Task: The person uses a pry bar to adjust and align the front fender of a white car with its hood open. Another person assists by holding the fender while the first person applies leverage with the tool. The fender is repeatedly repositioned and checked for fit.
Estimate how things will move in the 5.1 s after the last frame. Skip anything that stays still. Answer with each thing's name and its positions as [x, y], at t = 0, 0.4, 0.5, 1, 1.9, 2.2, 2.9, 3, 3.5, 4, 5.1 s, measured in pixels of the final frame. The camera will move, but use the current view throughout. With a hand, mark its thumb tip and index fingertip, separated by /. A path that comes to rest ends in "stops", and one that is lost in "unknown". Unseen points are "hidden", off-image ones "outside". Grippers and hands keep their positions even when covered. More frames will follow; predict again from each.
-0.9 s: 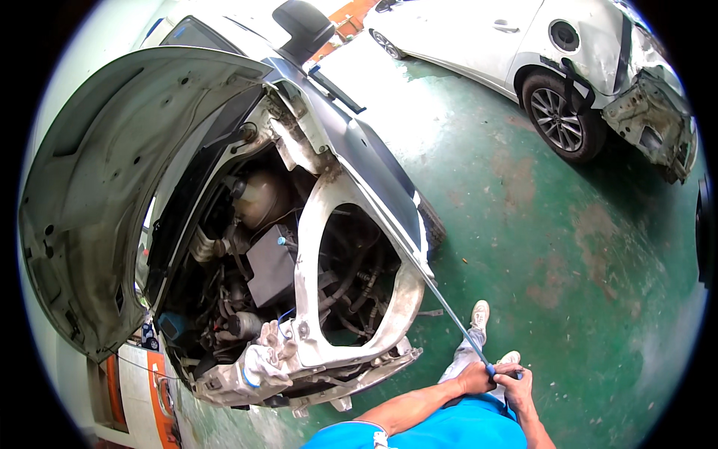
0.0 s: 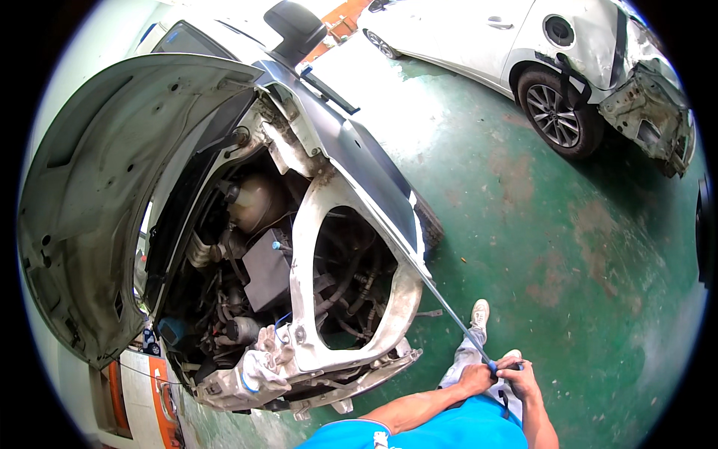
long metal pry bar with blue handle: [424, 278] [417, 271] [416, 271] [415, 273] [413, 273] [413, 273] [414, 275] [415, 275] [412, 274] [412, 273] [404, 276]
left hand: [494, 377]/[490, 374] [487, 365]/[484, 363] [487, 365]/[485, 363] [489, 365]/[488, 362] [485, 358]/[483, 357] [487, 357]/[485, 355] [490, 359]/[486, 361] [489, 356]/[484, 361] [489, 357]/[488, 354] [488, 349]/[480, 355] [480, 347]/[478, 348]
right hand: [500, 375]/[500, 370] [492, 362]/[493, 355] [492, 363]/[493, 355] [493, 363]/[494, 355] [492, 351]/[497, 347] [493, 351]/[493, 347] [496, 355]/[499, 350] [496, 353]/[498, 349] [495, 351]/[497, 347] [493, 349]/[497, 344] [487, 342]/[491, 339]

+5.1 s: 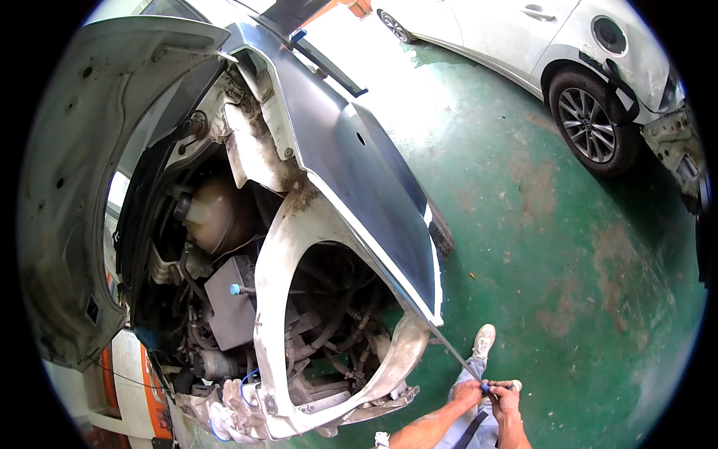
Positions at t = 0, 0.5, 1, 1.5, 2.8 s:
long metal pry bar with blue handle: [406, 301] [409, 300] [410, 303] [404, 311] [588, 294]
left hand: [484, 386]/[481, 386] [484, 385]/[483, 384] [488, 384]/[487, 383] [487, 388]/[486, 383] [499, 334]/[492, 290]
right hand: [494, 389]/[499, 385] [494, 387]/[499, 383] [496, 387]/[503, 383] [493, 387]/[499, 383] [576, 397]/[572, 407]

